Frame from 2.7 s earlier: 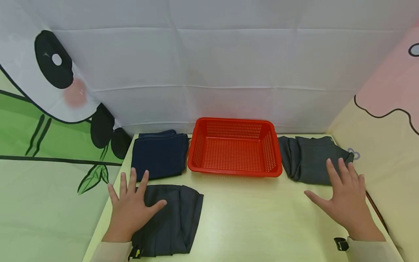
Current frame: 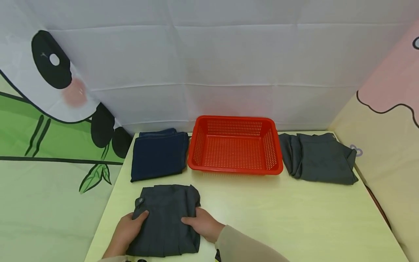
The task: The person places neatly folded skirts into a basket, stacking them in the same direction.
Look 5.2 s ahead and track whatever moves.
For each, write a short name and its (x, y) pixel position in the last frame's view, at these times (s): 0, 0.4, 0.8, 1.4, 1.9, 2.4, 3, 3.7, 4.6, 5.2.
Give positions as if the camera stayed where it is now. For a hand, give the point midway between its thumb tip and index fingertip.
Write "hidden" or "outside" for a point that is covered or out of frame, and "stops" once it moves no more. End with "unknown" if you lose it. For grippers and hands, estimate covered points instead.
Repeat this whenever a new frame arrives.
folded dark gray pleated skirt: (166, 220) (179, 220) (205, 220) (230, 221) (234, 220) (236, 219) (237, 184) (235, 138) (233, 149) (234, 150)
left hand: (138, 213) (153, 214) (177, 213) (203, 214) (211, 215) (211, 209) (209, 174) (210, 133) (206, 147) (207, 145)
right hand: (178, 213) (190, 212) (214, 211) (239, 212) (241, 210) (245, 206) (249, 172) (247, 130) (250, 146) (249, 148)

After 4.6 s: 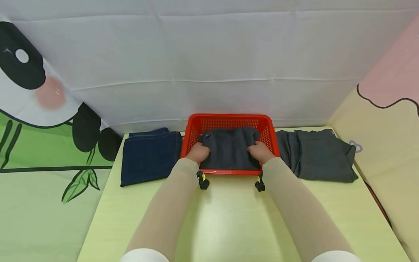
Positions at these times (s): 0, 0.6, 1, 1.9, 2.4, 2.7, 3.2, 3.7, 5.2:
folded blue denim skirt: (151, 156) (151, 156) (151, 156) (151, 156) (151, 156) (151, 156) (151, 156) (151, 157) (149, 173)
left hand: (201, 147) (201, 145) (201, 143) (172, 137) (140, 145) (129, 152) (115, 165) (118, 168) (121, 183)
right hand: (246, 145) (246, 147) (248, 143) (261, 139) (263, 145) stops

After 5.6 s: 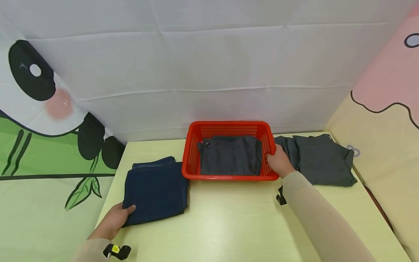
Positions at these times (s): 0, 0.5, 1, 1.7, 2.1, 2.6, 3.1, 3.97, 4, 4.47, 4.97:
folded blue denim skirt: (156, 191) (161, 207) (168, 222) (205, 226) (222, 224) (239, 223) stops
left hand: (129, 202) (135, 220) (139, 239) (173, 236) (191, 234) (209, 234) stops
right hand: (262, 150) (262, 150) (262, 150) (262, 150) (262, 150) (261, 150) (263, 149) (276, 196) (275, 198) (263, 207) (255, 209)

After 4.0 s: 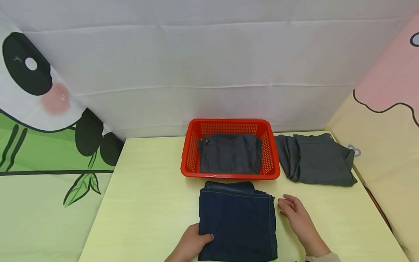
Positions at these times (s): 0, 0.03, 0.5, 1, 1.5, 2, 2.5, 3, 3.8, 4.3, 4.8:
folded blue denim skirt: (237, 222) (237, 222) (237, 222) (236, 222) (235, 222) (231, 223) (231, 224) (233, 219) (236, 166) (230, 148) (229, 149)
left hand: (207, 232) (207, 232) (208, 232) (207, 232) (207, 232) (204, 229) (204, 229) (203, 225) (207, 168) (203, 150) (204, 153)
right hand: (275, 196) (274, 197) (262, 206) (254, 208) (247, 216) (241, 216) unknown

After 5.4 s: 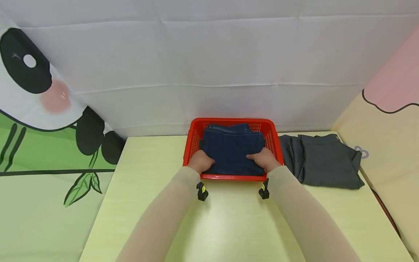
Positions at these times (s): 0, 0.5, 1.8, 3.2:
left hand: (203, 159) (203, 160) (182, 148) (184, 153)
right hand: (246, 152) (245, 151) (262, 149) (340, 156)

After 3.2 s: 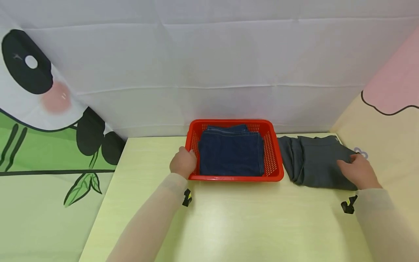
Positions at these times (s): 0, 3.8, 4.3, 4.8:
folded gray pleated skirt: (319, 162) (309, 216) (280, 223) (253, 224)
right hand: (339, 158) (329, 224) (300, 230) (274, 231)

